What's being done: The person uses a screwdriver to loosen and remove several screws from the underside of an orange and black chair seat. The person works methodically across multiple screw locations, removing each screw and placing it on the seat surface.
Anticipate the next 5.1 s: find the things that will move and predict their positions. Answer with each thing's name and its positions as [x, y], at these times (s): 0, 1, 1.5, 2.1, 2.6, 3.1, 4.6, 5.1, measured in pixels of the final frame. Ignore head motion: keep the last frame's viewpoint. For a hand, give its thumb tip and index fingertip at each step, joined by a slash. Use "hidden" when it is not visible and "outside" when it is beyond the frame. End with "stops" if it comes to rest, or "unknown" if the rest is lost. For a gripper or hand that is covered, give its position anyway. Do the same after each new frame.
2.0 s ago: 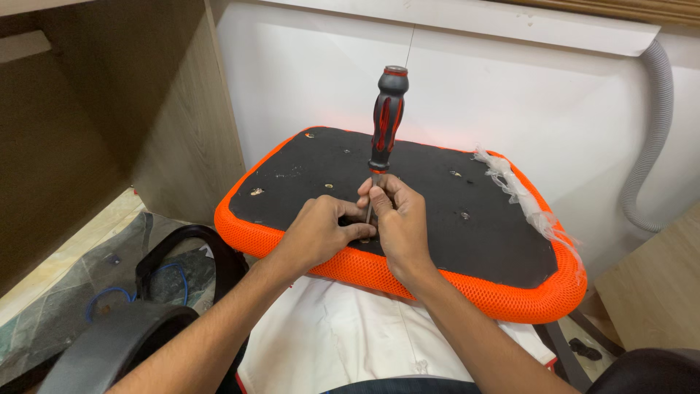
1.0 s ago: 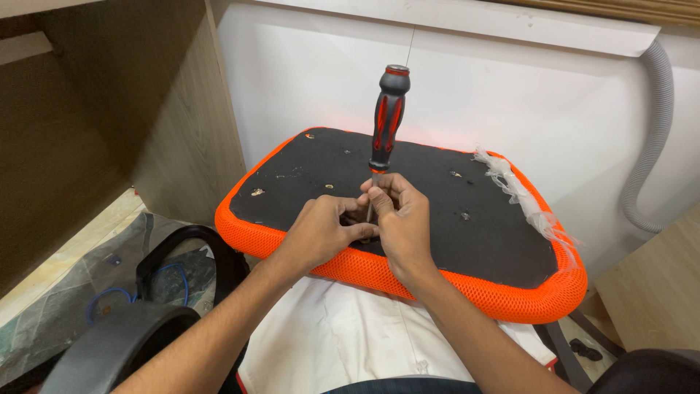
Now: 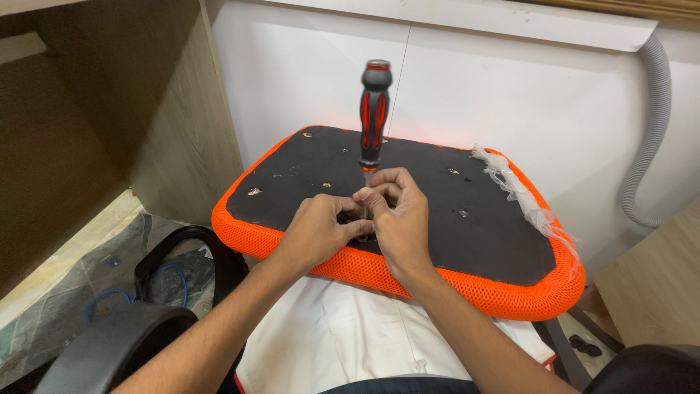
red and black screwdriver: [371, 144] [380, 143] [378, 140] [373, 139] [354, 139] [382, 142] stops
right hand: [364, 188]/[367, 184] [363, 185]/[364, 186] [362, 186]/[361, 178] [361, 188]/[362, 180] [357, 188]/[351, 185] [369, 191]/[358, 193] stops

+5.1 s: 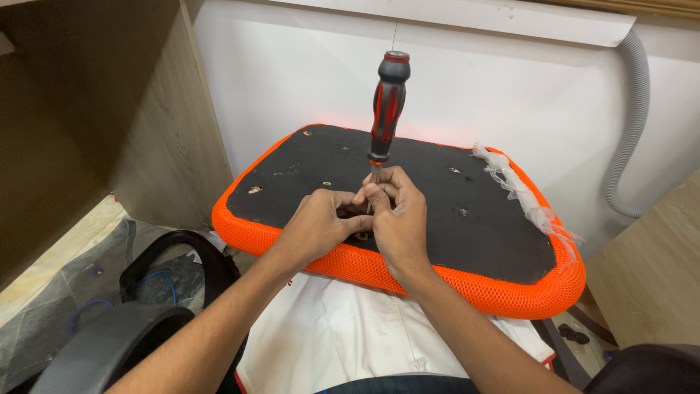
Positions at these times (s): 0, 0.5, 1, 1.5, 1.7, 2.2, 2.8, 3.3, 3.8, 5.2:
red and black screwdriver: [382, 139] [382, 136] [364, 136] [374, 138] [370, 136] [381, 136] [373, 137] [391, 140] [362, 136] [366, 136]
right hand: [368, 182]/[363, 187] [367, 178]/[365, 183] [358, 181]/[356, 184] [371, 182]/[360, 196] [360, 180]/[354, 192] [369, 179]/[358, 190] [364, 177]/[353, 189] [372, 178]/[360, 188] [353, 186]/[352, 184] [356, 187]/[356, 181]

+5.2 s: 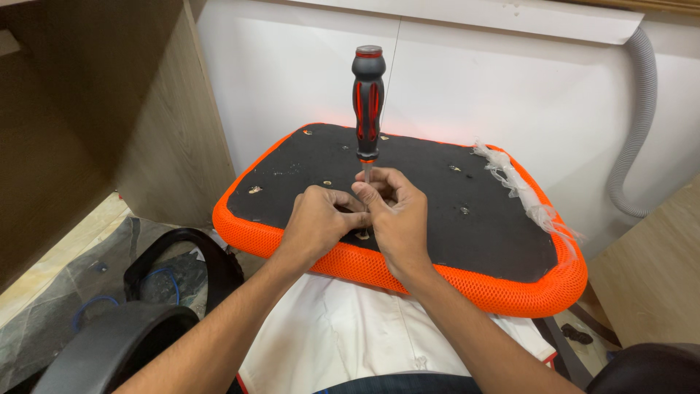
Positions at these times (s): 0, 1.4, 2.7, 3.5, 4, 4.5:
red and black screwdriver: [367, 135] [377, 133] [393, 148] [383, 150] [389, 137] [346, 140]
orange and black chair seat: [395, 208] [395, 208] [392, 199] [442, 210] [428, 205] [432, 207]
left hand: [369, 219]/[363, 216] [367, 226]/[366, 215] [217, 157]/[222, 178] [324, 219]/[307, 239] [317, 168]/[282, 172] [365, 136]/[384, 150]
right hand: [358, 186]/[357, 180] [364, 181]/[355, 181] [387, 183]/[380, 181] [393, 177]/[388, 180] [394, 165]/[389, 166] [373, 165]/[359, 177]

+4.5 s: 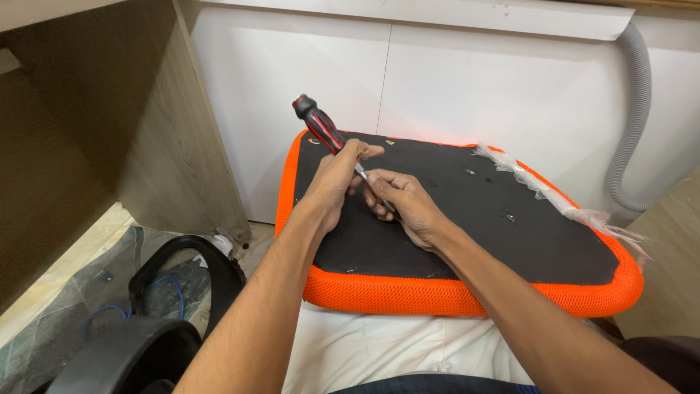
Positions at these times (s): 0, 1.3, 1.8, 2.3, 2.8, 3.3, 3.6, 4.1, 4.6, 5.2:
red and black screwdriver: [342, 151] [352, 177] [253, 160] [259, 205] [266, 224] [344, 183] [362, 194] [356, 203] stops
orange and black chair seat: [435, 217] [435, 217] [428, 215] [429, 221] [435, 236] stops
small metal screw: hidden hidden [383, 176] [377, 195] [373, 223] [385, 214] [388, 216] hidden hidden hidden
left hand: [362, 147]/[381, 160] [375, 173]/[383, 165] [276, 141]/[277, 151] [298, 203]/[295, 206] [310, 225]/[301, 220] [362, 195]/[340, 191] [383, 200]/[364, 198] [377, 209]/[357, 206] stops
right hand: [371, 176]/[357, 188] [363, 182]/[363, 187] [387, 171]/[388, 169] [380, 185]/[378, 184] [370, 233]/[370, 221] [380, 223]/[383, 209] [385, 220]/[389, 213] [384, 220]/[384, 213] [377, 224]/[396, 223] [377, 225]/[386, 217]

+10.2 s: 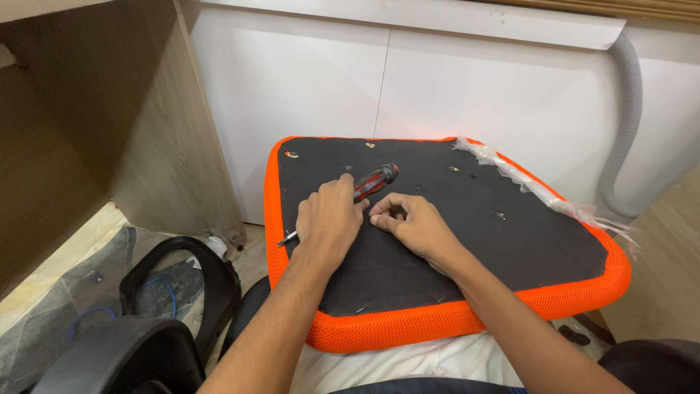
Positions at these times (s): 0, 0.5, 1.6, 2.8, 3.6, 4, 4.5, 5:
red and black screwdriver: [347, 198] [363, 186] [386, 148] [401, 144] [406, 147] [390, 142] [400, 145] [385, 144]
left hand: [365, 203]/[347, 199] [374, 190]/[360, 180] [415, 136]/[403, 148] [378, 227]/[369, 212] [376, 226]/[371, 208] [385, 198]/[389, 177] [392, 182]/[396, 178] [387, 184]/[388, 180]
right hand: [372, 221]/[375, 221] [372, 222]/[380, 221] [379, 202]/[369, 203] [382, 200]/[376, 198] [382, 200]/[377, 200] [380, 202]/[379, 205] [382, 200]/[378, 197] [380, 202]/[384, 206]

